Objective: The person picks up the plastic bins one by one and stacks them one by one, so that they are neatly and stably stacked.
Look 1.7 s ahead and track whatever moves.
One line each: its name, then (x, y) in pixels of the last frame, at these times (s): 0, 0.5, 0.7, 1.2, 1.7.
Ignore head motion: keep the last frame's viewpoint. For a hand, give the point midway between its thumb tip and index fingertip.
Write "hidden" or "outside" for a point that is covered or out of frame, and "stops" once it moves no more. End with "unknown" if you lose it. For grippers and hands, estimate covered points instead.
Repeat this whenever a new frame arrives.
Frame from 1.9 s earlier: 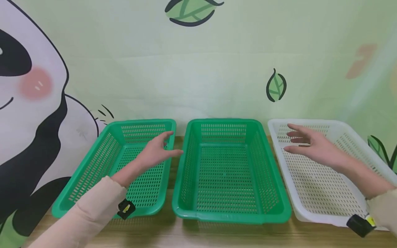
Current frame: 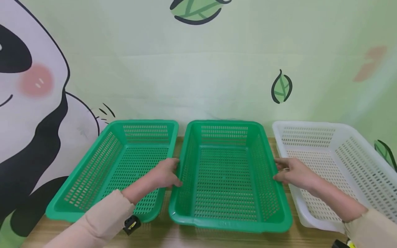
green perforated plastic bin: (226, 176) (225, 175) (225, 175) (222, 165) (211, 152)
left hand: (181, 169) (179, 167) (179, 165) (172, 154) (159, 140)
right hand: (266, 166) (266, 163) (266, 162) (266, 151) (259, 140)

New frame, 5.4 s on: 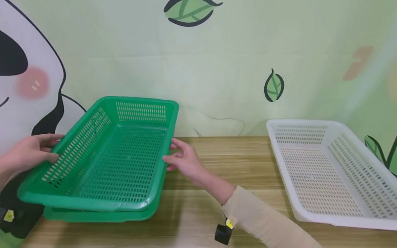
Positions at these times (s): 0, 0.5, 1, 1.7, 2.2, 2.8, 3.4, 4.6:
green perforated plastic bin: (118, 156) (120, 161) (120, 165) (123, 167) (124, 168) (124, 169) (125, 171) (132, 170)
green perforated plastic bin: (124, 172) (124, 172) (124, 172) (124, 172) (124, 172) (124, 172) (124, 172) (132, 172)
left hand: (70, 146) (75, 155) (75, 160) (78, 163) (80, 164) (79, 164) (82, 161) (91, 163)
right hand: (167, 145) (165, 148) (165, 150) (165, 155) (165, 157) (164, 158) (163, 160) (170, 161)

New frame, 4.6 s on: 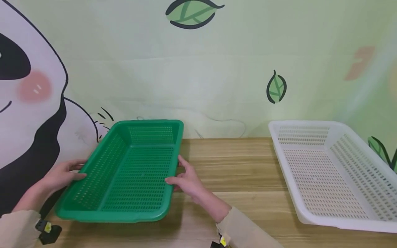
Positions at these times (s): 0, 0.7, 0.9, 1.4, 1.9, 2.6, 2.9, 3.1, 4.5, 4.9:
green perforated plastic bin: (135, 172) (142, 169) (144, 169) (149, 168) (153, 168) (158, 167) (161, 167) (162, 167) (167, 167) (167, 166)
green perforated plastic bin: (135, 174) (142, 171) (144, 171) (149, 170) (153, 170) (158, 169) (161, 169) (162, 169) (167, 169) (167, 168)
left hand: (94, 165) (103, 163) (105, 162) (110, 161) (115, 161) (121, 161) (123, 161) (124, 161) (129, 155) (154, 138)
right hand: (172, 163) (180, 161) (181, 161) (185, 161) (190, 161) (196, 160) (199, 159) (200, 159) (204, 159) (204, 159)

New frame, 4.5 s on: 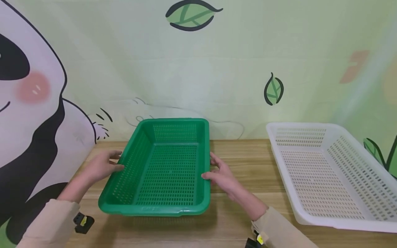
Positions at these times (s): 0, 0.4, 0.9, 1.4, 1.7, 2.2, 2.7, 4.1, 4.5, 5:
white perforated plastic bin: (320, 176) (320, 176) (320, 176) (320, 176) (320, 176) (320, 176) (323, 174) (322, 174) (318, 172) (308, 168)
left hand: (128, 157) (152, 140) (193, 135) (238, 142) (258, 150) (275, 165) (284, 170) (279, 171) (273, 170) (262, 163)
right hand: (203, 160) (203, 160) (219, 152) (257, 140) (279, 134) (325, 137) (357, 148) (360, 161) (355, 158) (345, 154)

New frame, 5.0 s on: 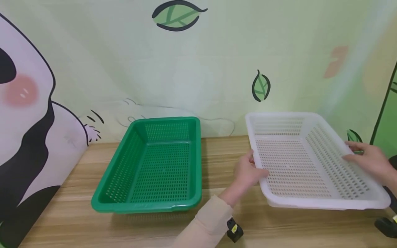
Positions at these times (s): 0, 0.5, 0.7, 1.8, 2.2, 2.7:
white perforated plastic bin: (296, 161) (284, 159) (284, 160) (249, 149) (241, 149) (226, 141)
left hand: (252, 158) (240, 155) (241, 155) (203, 142) (192, 145) (178, 138)
right hand: (330, 147) (318, 145) (318, 144) (288, 134) (280, 129) (267, 123)

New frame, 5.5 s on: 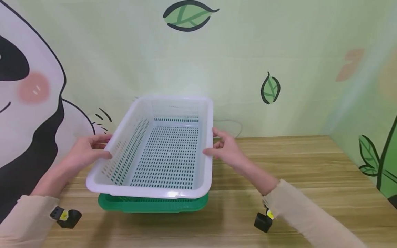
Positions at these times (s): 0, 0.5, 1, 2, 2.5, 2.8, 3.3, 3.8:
white perforated plastic bin: (164, 149) (163, 153) (163, 157) (164, 161) stops
left hand: (119, 144) (121, 148) (122, 152) (125, 156) (125, 155) (124, 154) (122, 151) (128, 153)
right hand: (204, 137) (203, 140) (202, 143) (202, 147) (201, 148) stops

